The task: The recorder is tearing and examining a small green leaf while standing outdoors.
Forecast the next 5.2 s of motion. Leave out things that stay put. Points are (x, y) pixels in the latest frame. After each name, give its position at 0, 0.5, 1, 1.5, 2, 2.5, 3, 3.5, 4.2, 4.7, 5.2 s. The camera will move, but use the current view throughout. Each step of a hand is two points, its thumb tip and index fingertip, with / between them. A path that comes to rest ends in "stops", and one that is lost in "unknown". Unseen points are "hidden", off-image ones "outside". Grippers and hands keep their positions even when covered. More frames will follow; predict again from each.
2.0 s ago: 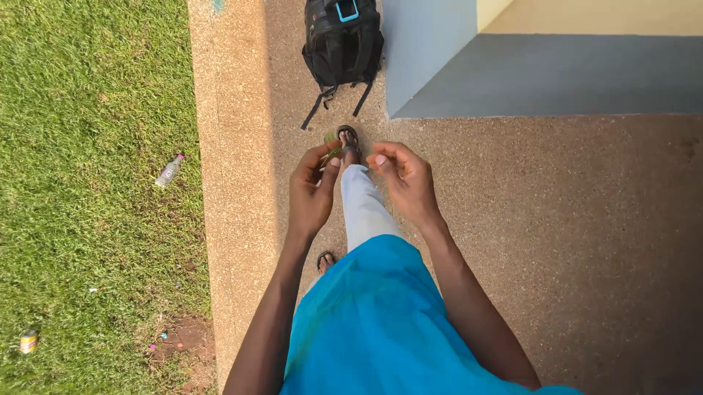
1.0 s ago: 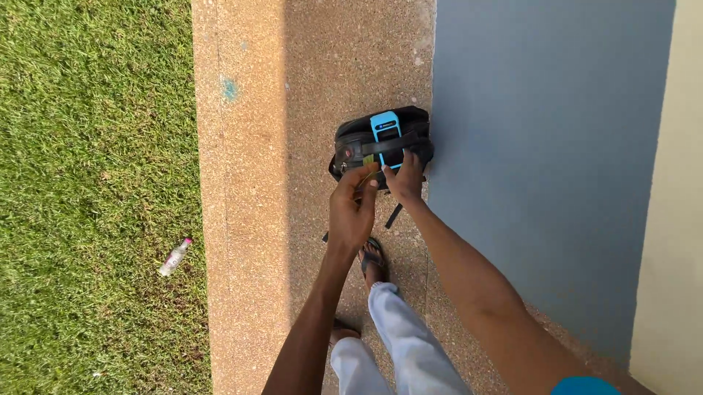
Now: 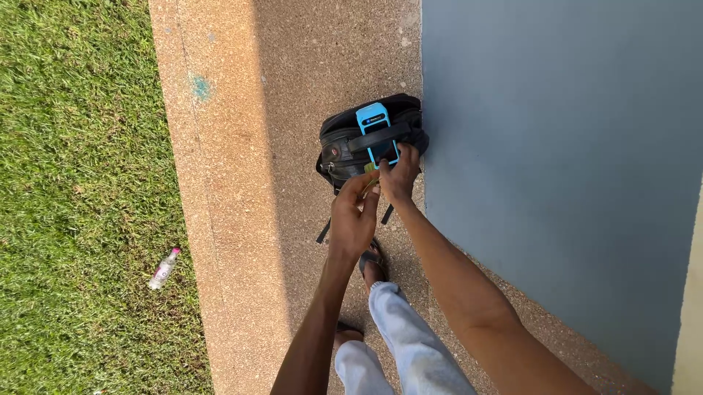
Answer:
small green leaf: (370, 174) (376, 153) (374, 149) (381, 146) (380, 147) (383, 144) (380, 139) (374, 146) (337, 259) outside outside
blue handheld payment terminal: (378, 134) (372, 133) (379, 112) (385, 108) (389, 104) (391, 101) (392, 101) (403, 190) stops
left hand: (377, 190)/(377, 172) (378, 168)/(380, 152) (381, 161)/(380, 145) (390, 159)/(389, 144) (387, 160)/(387, 145) (388, 159)/(388, 144) (388, 154)/(386, 135) (384, 161)/(379, 143) (334, 274)/(327, 258) outside outside
right hand: (382, 159)/(398, 142) (373, 148)/(388, 125) (365, 127)/(396, 109) (371, 125)/(398, 101) (376, 120)/(402, 95) (375, 114)/(411, 90) (384, 118)/(420, 91) (388, 127)/(415, 101) (352, 262)/(340, 246) outside outside

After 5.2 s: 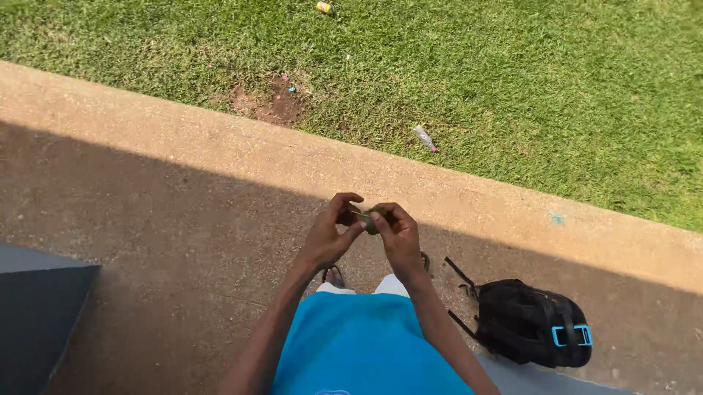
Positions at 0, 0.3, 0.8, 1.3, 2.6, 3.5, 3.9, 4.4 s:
small green leaf: (369, 221) (284, 166) (167, 68) outside outside outside outside outside
left hand: (365, 227)/(362, 201) (273, 166)/(265, 149) (154, 70)/(149, 65) outside outside outside outside outside
right hand: (375, 215)/(372, 212) (291, 168)/(291, 168) (170, 65)/(175, 75) outside outside outside outside outside

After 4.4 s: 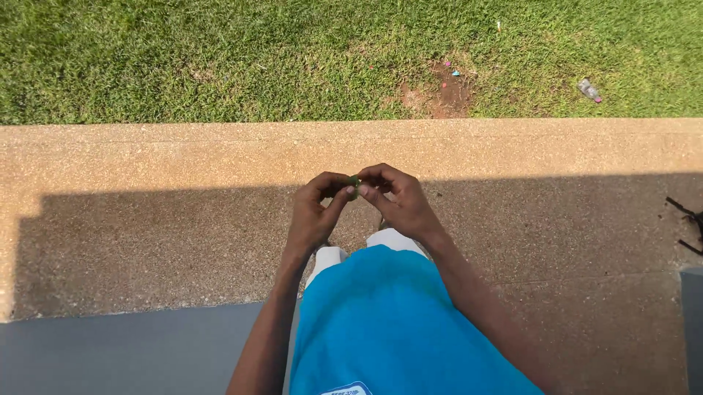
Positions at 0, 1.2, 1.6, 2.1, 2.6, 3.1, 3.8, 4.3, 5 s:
small green leaf: (354, 182) (422, 184) (400, 196) (405, 189) (402, 178) (414, 175) (384, 174) (418, 132) (384, 110)
left hand: (350, 189)/(350, 182) (418, 178)/(417, 177) (394, 188)/(396, 187) (403, 182)/(402, 182) (401, 181)/(400, 179) (410, 174)/(409, 173) (383, 168)/(383, 169) (415, 121)/(416, 124) (378, 117)/(378, 118)
right hand: (362, 190)/(358, 179) (430, 174)/(424, 175) (428, 182)/(417, 178) (412, 185)/(409, 183) (413, 179)/(409, 177) (423, 170)/(420, 167) (415, 162)/(414, 159) (502, 126)/(500, 122) unknown

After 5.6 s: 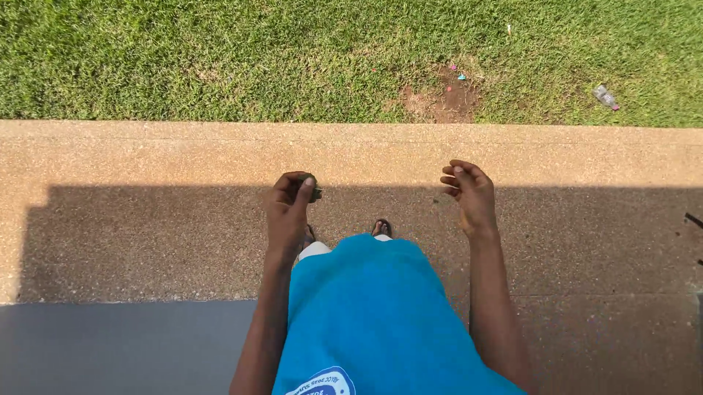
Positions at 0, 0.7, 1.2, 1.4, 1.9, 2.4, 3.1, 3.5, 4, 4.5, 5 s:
small green leaf: (312, 188) (399, 210) (402, 212) (402, 207) (388, 151) (387, 159) (428, 149) (481, 163) (492, 165) (465, 158) (438, 148)
left hand: (308, 181)/(310, 180) (397, 210)/(395, 200) (401, 217)/(401, 209) (400, 207)/(398, 191) (373, 169)/(376, 156) (390, 168)/(391, 166) (434, 162)/(436, 162) (485, 178)/(483, 177) (496, 181)/(492, 181) (471, 174)/(468, 175) (445, 157)/(445, 160)
right hand: (455, 172)/(449, 167) (417, 219)/(409, 208) (408, 208)/(398, 197) (410, 201)/(398, 191) (402, 152)/(399, 148) (405, 175)/(403, 170) (442, 167)/(440, 166) (490, 184)/(487, 182) (500, 186)/(496, 186) (477, 181)/(474, 179) (455, 165)/(452, 164)

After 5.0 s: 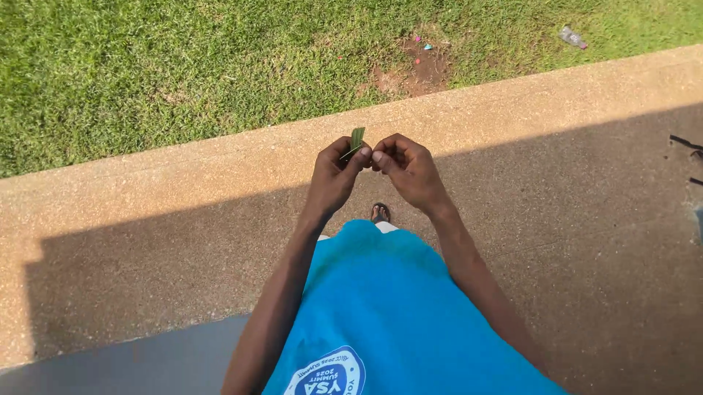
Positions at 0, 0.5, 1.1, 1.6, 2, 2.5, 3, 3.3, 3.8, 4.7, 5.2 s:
small green leaf: (357, 142) (316, 153) (342, 163) (357, 163) (321, 183) (280, 208) (272, 190) (256, 195) (198, 134) (211, 114) (248, 208)
left hand: (365, 150)/(368, 152) (326, 161)/(332, 160) (352, 174)/(353, 174) (367, 173)/(364, 176) (330, 191)/(336, 189) (292, 212)/(300, 206) (277, 198)/(287, 200) (259, 202)/(270, 206) (207, 151)/(227, 157) (217, 132)/(236, 138) (249, 215)/(256, 224)
right hand: (376, 156)/(374, 155) (341, 163)/(339, 164) (359, 178)/(359, 176) (372, 177)/(372, 174) (338, 195)/(340, 193) (297, 220)/(298, 216) (301, 198)/(301, 193) (303, 165)/(303, 163) (274, 214)/(274, 212) (289, 216)/(289, 212) (212, 127)/(215, 123)

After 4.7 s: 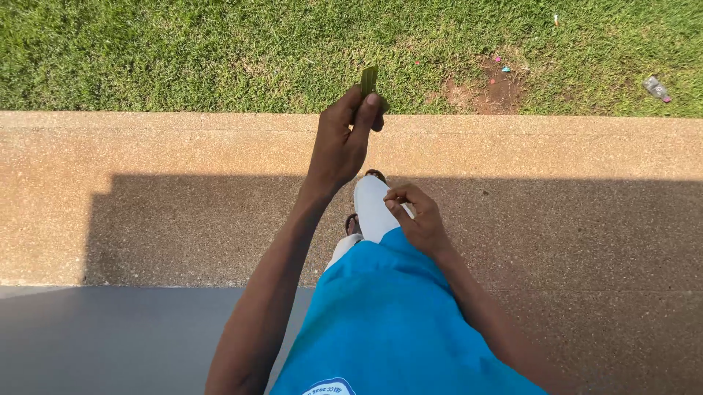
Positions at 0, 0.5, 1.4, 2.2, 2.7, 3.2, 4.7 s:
small green leaf: (369, 83) (352, 184) (353, 162) (327, 123) (286, 175) (251, 200) (361, 193)
left hand: (372, 101)/(380, 111) (354, 191)/(353, 202) (356, 167)/(357, 173) (330, 128)/(332, 137) (291, 181)/(304, 183) (259, 202)/(273, 204) (363, 203)/(369, 208)
right hand: (389, 200)/(388, 197) (362, 97)/(364, 94) (356, 116)/(358, 111) (337, 167)/(340, 162) (329, 179)/(331, 176) (415, 57)/(408, 58) (370, 210)/(365, 198)

